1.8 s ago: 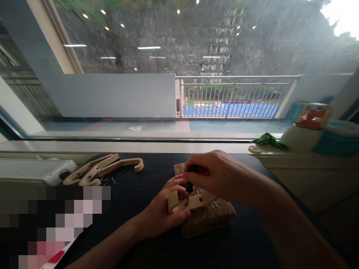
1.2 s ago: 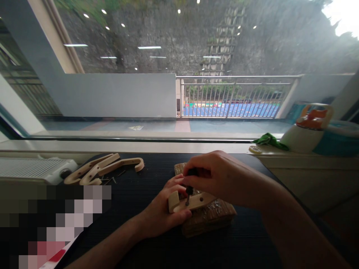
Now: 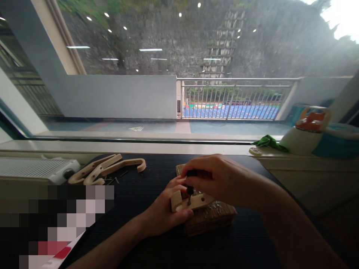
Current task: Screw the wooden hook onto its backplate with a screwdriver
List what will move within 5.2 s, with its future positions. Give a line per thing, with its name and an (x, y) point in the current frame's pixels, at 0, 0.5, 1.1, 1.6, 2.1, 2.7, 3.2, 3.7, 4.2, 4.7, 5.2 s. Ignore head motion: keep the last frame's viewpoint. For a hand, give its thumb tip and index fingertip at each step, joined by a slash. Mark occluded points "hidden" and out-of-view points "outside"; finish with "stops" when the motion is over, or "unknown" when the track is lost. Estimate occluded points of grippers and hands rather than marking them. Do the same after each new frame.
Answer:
small black-handled screwdriver: (191, 187) (192, 188) (192, 196) (194, 198) (194, 199) (195, 200) (197, 200) (194, 202) (196, 200) (194, 200) (192, 197)
light wooden hook: (190, 203) (190, 203) (195, 211) stops
left hand: (190, 213)/(191, 196) (189, 215)/(190, 202) (193, 222)/(195, 210) (194, 223)/(193, 211) (193, 223)/(192, 211) (194, 222)/(192, 210) (194, 222)/(192, 210) (193, 223)/(192, 210) (193, 223)/(192, 211) (194, 224)/(192, 210) (194, 224)/(195, 211)
right hand: (191, 181)/(184, 183) (189, 186)/(190, 185) (186, 197)/(191, 191) (193, 205)/(191, 199) (191, 202)/(192, 196) (191, 201)/(193, 194) (193, 200)/(195, 195) (196, 204)/(191, 198) (189, 201)/(196, 189) (192, 199)/(194, 191) (189, 198)/(192, 192)

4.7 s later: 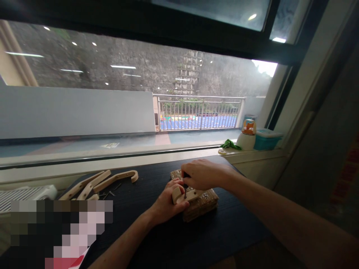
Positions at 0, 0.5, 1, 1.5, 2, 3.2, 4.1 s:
left hand: (187, 205)/(184, 197) (187, 204)/(186, 196) (187, 206)/(185, 197) (187, 204)/(188, 193) (187, 203)/(186, 197) (192, 207)/(190, 193) (182, 192)/(183, 195)

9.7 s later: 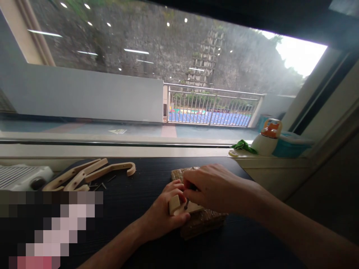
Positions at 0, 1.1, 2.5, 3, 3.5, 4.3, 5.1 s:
small black-handled screwdriver: (189, 192) (189, 191) (202, 185) (194, 187) (191, 187) stops
right hand: (185, 190)/(192, 191) (189, 193)/(191, 196) (197, 179)/(203, 183) (190, 184)/(192, 187) (188, 186)/(190, 189) (188, 181)/(190, 185) (181, 180)/(192, 185)

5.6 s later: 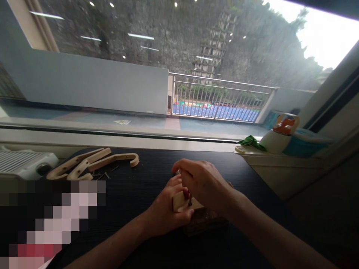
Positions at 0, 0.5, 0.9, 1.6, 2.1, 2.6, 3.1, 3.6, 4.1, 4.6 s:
small black-handled screwdriver: (190, 193) (191, 194) (194, 189) (195, 190) (196, 192) (196, 192) (196, 187) (194, 191) (199, 187) (196, 189)
right hand: (183, 171)/(173, 173) (183, 176)/(182, 180) (192, 165)/(193, 169) (191, 176)/(199, 183) (196, 188)/(199, 192) (193, 188)/(198, 191) (189, 179)/(197, 185) (193, 190)/(192, 191) (194, 188)/(200, 188) (191, 182)/(198, 186)

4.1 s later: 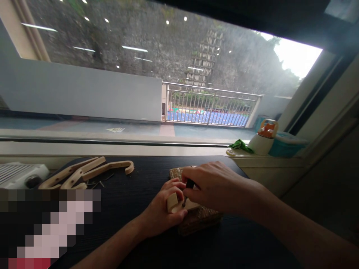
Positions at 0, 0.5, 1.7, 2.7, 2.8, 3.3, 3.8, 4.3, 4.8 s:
small black-handled screwdriver: (189, 188) (187, 189) (194, 207) (194, 205) (194, 203) (196, 207) (196, 202) (198, 204) (200, 207)
light wooden hook: (185, 205) (185, 205) (191, 221) stops
left hand: (183, 212)/(185, 201) (184, 213)/(186, 203) (191, 229)/(195, 216) stops
right hand: (185, 188)/(191, 188) (182, 183)/(189, 187) (196, 212)/(204, 217) (194, 202)/(197, 209) (192, 196)/(198, 202) (200, 211)/(203, 218) (196, 200)/(202, 203) (214, 204)/(211, 215) (201, 209)/(201, 211)

